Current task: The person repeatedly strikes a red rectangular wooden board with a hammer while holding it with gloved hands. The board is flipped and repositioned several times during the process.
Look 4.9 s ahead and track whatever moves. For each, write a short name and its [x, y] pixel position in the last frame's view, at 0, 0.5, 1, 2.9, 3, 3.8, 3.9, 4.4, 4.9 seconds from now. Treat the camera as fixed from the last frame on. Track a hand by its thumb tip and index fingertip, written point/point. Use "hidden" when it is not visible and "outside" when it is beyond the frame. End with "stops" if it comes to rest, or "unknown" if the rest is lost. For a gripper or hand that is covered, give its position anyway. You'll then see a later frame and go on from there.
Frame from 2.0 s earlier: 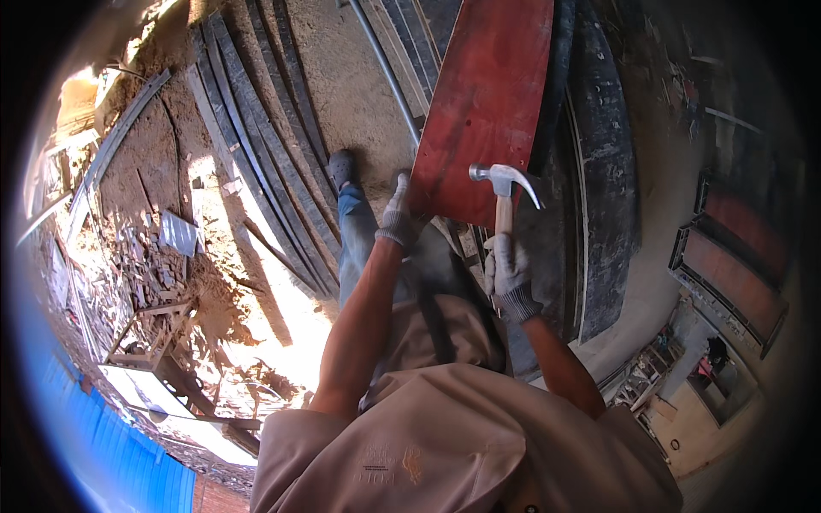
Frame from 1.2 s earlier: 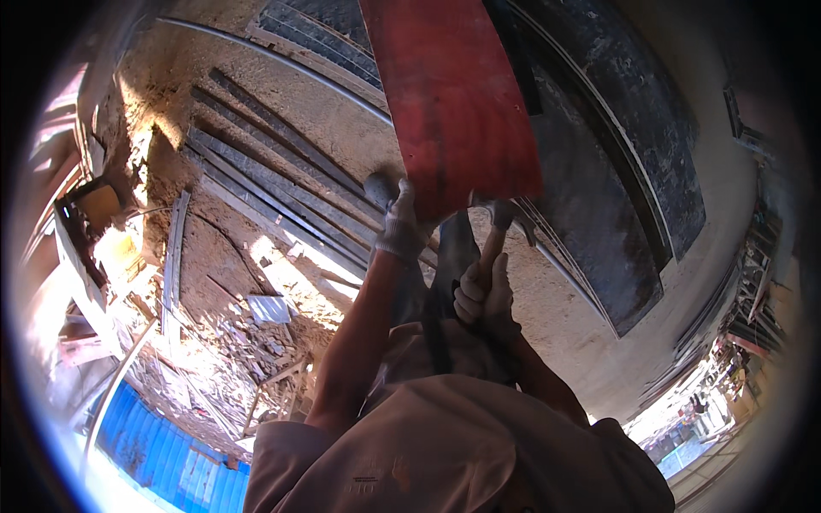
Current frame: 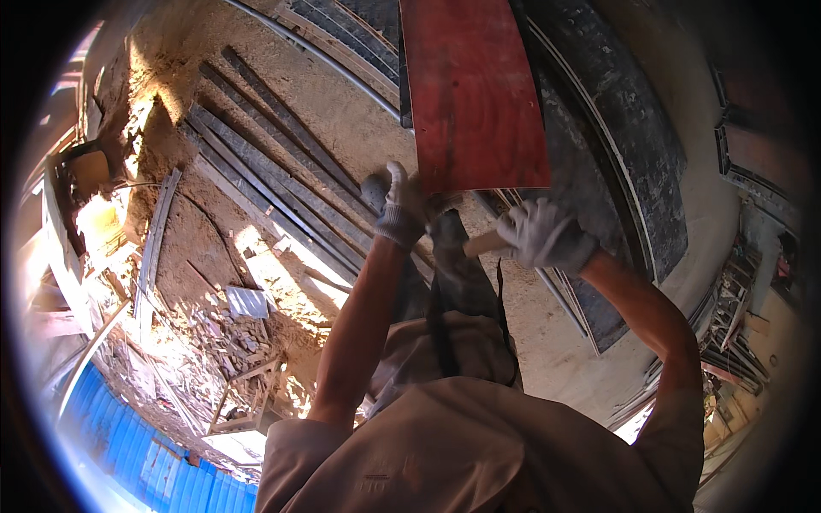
red curved wooden board: [467, 62] [459, 36] [452, 32] [442, 23] [441, 24] outside outside outside outside
claw hammer with wooden handle: [481, 244] [476, 200] [463, 213] [565, 129] [569, 128] [535, 93] [528, 92] [504, 100] [498, 105]
left hand: [391, 157]/[453, 158] [377, 149]/[427, 147] [377, 147]/[434, 138] [413, 137]/[415, 128] [420, 140]/[415, 127] [382, 128]/[372, 122] [380, 130]/[370, 127] [347, 123]/[341, 124] [334, 123]/[312, 119]
right hand: [491, 245]/[505, 209] [492, 216]/[502, 181] [479, 223]/[494, 205] [547, 156]/[550, 161] [548, 148]/[552, 153] [504, 102]/[503, 104] [492, 107]/[493, 108] [469, 111]/[472, 110] [457, 113]/[466, 113]

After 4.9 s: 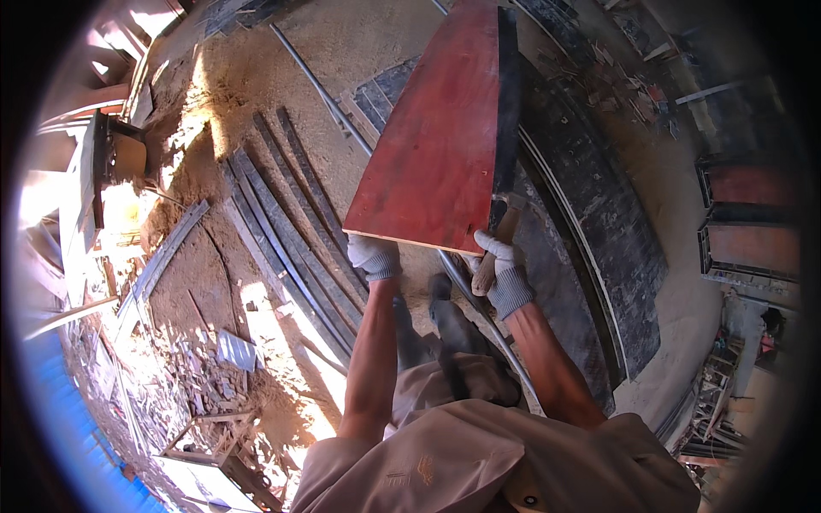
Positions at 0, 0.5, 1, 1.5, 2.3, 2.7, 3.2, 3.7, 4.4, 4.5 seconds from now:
red curved wooden board: [446, 113] [463, 100] [498, 102] [582, 92] [601, 104] [602, 115] [577, 112] [565, 169] [505, 190] [500, 193]
claw hammer with wooden handle: [505, 228] [547, 233] [594, 235] [563, 287] [557, 226] [561, 229] [539, 252] [598, 279] [652, 306] [631, 292]
left hand: [382, 218]/[365, 210] [365, 220]/[390, 211] [444, 156]/[454, 159] [552, 89]/[548, 103] [559, 69]/[541, 116] [557, 84]/[541, 131] [535, 111]/[531, 137] [536, 132]/[539, 137] [455, 249]/[457, 242] [443, 263]/[448, 255]
right hand: [477, 231]/[482, 232] [516, 241]/[520, 242] [564, 237]/[564, 240] [542, 308]/[544, 313] [544, 251]/[543, 267] [546, 253]/[545, 273] [519, 293]/[522, 298] [514, 290]/[520, 277] [629, 320]/[619, 323] [612, 312]/[608, 314]

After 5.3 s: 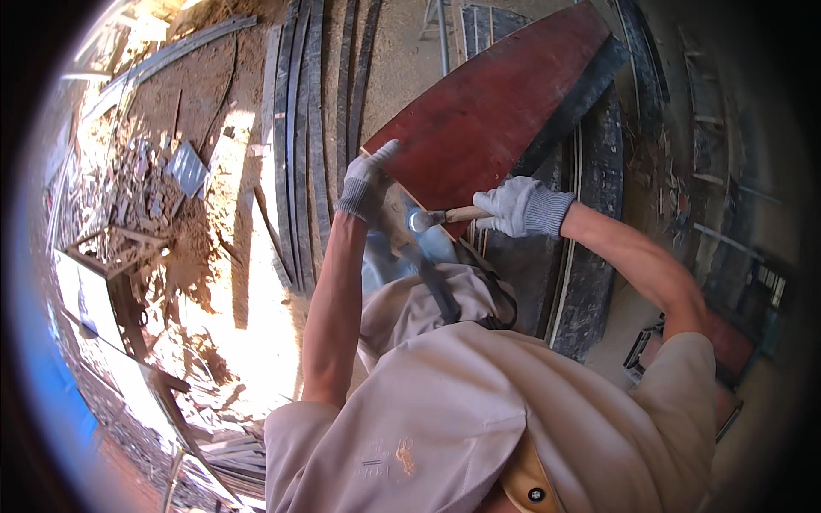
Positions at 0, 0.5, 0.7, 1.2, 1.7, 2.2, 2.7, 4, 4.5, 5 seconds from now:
red curved wooden board: [494, 105] [496, 114] [495, 113] [512, 112] [506, 119] [521, 111] [513, 114] [521, 119] [526, 117] [549, 100]
claw hammer with wooden handle: [462, 214] [465, 233] [483, 217] [495, 214] [532, 190] [497, 222] [520, 209] [560, 246] [538, 244] [519, 241]
left hand: [392, 142]/[399, 142] [407, 159]/[408, 152] [404, 163]/[411, 162] [448, 185]/[455, 194] [455, 187]/[453, 193] [470, 201]/[457, 182] [470, 190]/[464, 188] [471, 193]/[466, 195] [470, 198]/[463, 198] [493, 206]/[485, 211]
right hand: [481, 225]/[492, 204] [495, 228]/[491, 215] [511, 211]/[506, 201] [519, 208]/[515, 199] [526, 196]/[533, 193] [523, 223]/[526, 210] [524, 207]/[525, 200] [553, 255]/[551, 246] [526, 255]/[531, 271] [513, 230]/[509, 228]

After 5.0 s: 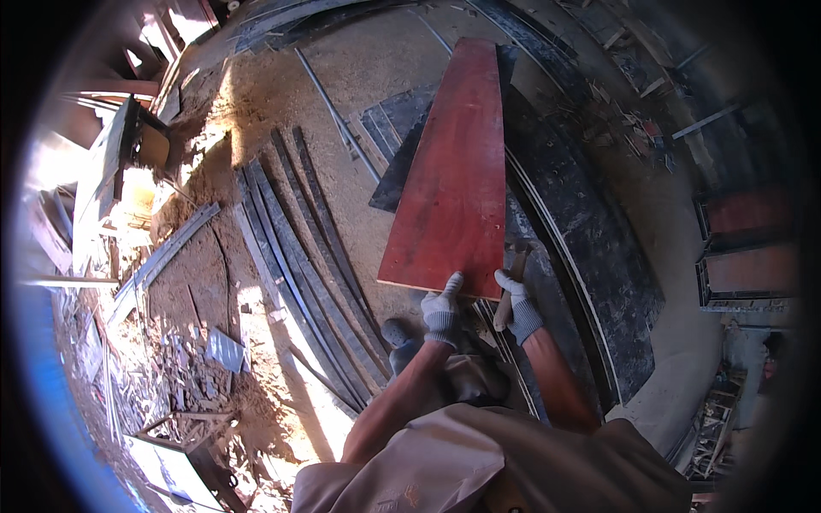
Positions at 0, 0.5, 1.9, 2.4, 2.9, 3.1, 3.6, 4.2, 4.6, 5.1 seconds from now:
red curved wooden board: [459, 154] [460, 144] [491, 130] [490, 163] [518, 233] [528, 264] [513, 337] stops
claw hammer with wooden handle: [511, 285] [514, 261] [528, 245] [573, 254] [598, 390] [589, 439] [553, 435] [497, 389] [482, 373] [493, 377]
left hand: [457, 276]/[457, 283] [445, 245]/[453, 254] [518, 214]/[523, 229] [515, 301]/[508, 322] [478, 278]/[477, 282] [510, 294]/[511, 290] [512, 394]/[506, 392] [531, 275]/[552, 263] stops
right hand: [498, 279]/[497, 279] [500, 277]/[499, 274] [519, 254]/[523, 260] [562, 268]/[559, 264] [587, 403]/[592, 392] [580, 442]/[583, 445] [553, 433]/[537, 435] [505, 389]/[495, 376] [490, 367]/[489, 355] [500, 364]/[497, 355]

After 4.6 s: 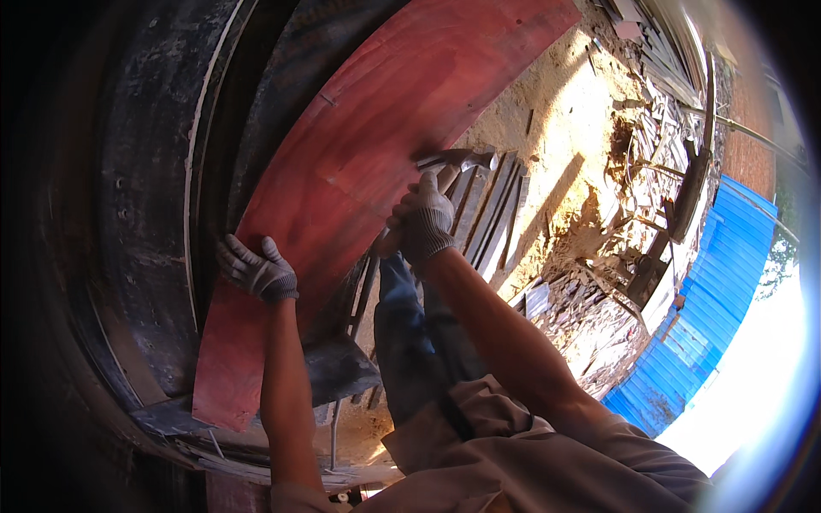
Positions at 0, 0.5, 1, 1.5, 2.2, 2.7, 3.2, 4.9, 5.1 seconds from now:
claw hammer with wooden handle: [443, 182] [453, 191] [449, 179] [406, 199] [437, 179] [416, 199] [334, 85] [395, 112] [385, 73]
right hand: [427, 176]/[409, 183] [425, 191]/[419, 213] [421, 184]/[411, 205] [394, 190]/[385, 212] [427, 173]/[417, 189] [384, 198]/[382, 210] [331, 85]/[349, 127] [380, 138]/[395, 155] [386, 100]/[406, 127]

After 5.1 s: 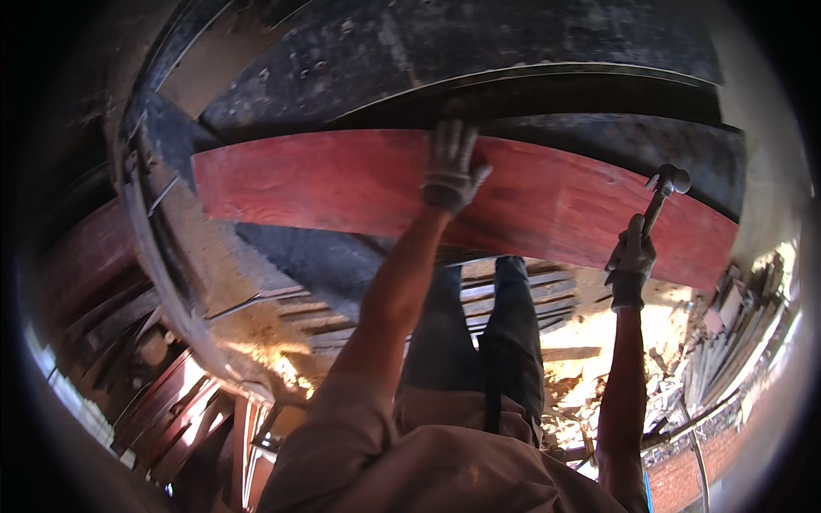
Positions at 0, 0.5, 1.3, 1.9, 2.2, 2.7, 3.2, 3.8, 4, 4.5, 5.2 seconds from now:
red curved wooden board: [464, 192] [532, 194] [555, 203] [537, 203] [534, 210] [536, 218] [528, 220] [524, 229] stops
claw hammer with wooden handle: [652, 212] [650, 287] [643, 300] [626, 292] [640, 287] [604, 320] [608, 306] [599, 331] [609, 332] [626, 285] [652, 223]
left hand: [488, 166]/[469, 127] [551, 245]/[555, 245] [571, 243]/[581, 232] [551, 250]/[563, 242] [548, 256]/[556, 244] [543, 264]/[557, 250] [530, 273]/[545, 260] [530, 284]/[550, 269] [534, 281]/[556, 266] [543, 273]/[553, 264] [555, 279]/[547, 266]
right hand: [637, 221]/[622, 240] [636, 310]/[641, 304] [632, 323]/[629, 318] [622, 308]/[623, 305] [635, 298]/[627, 312] [605, 327]/[604, 328] [612, 306]/[611, 313] [599, 352]/[605, 331] [600, 344]/[604, 326] [622, 298]/[629, 294] [635, 234]/[636, 235]

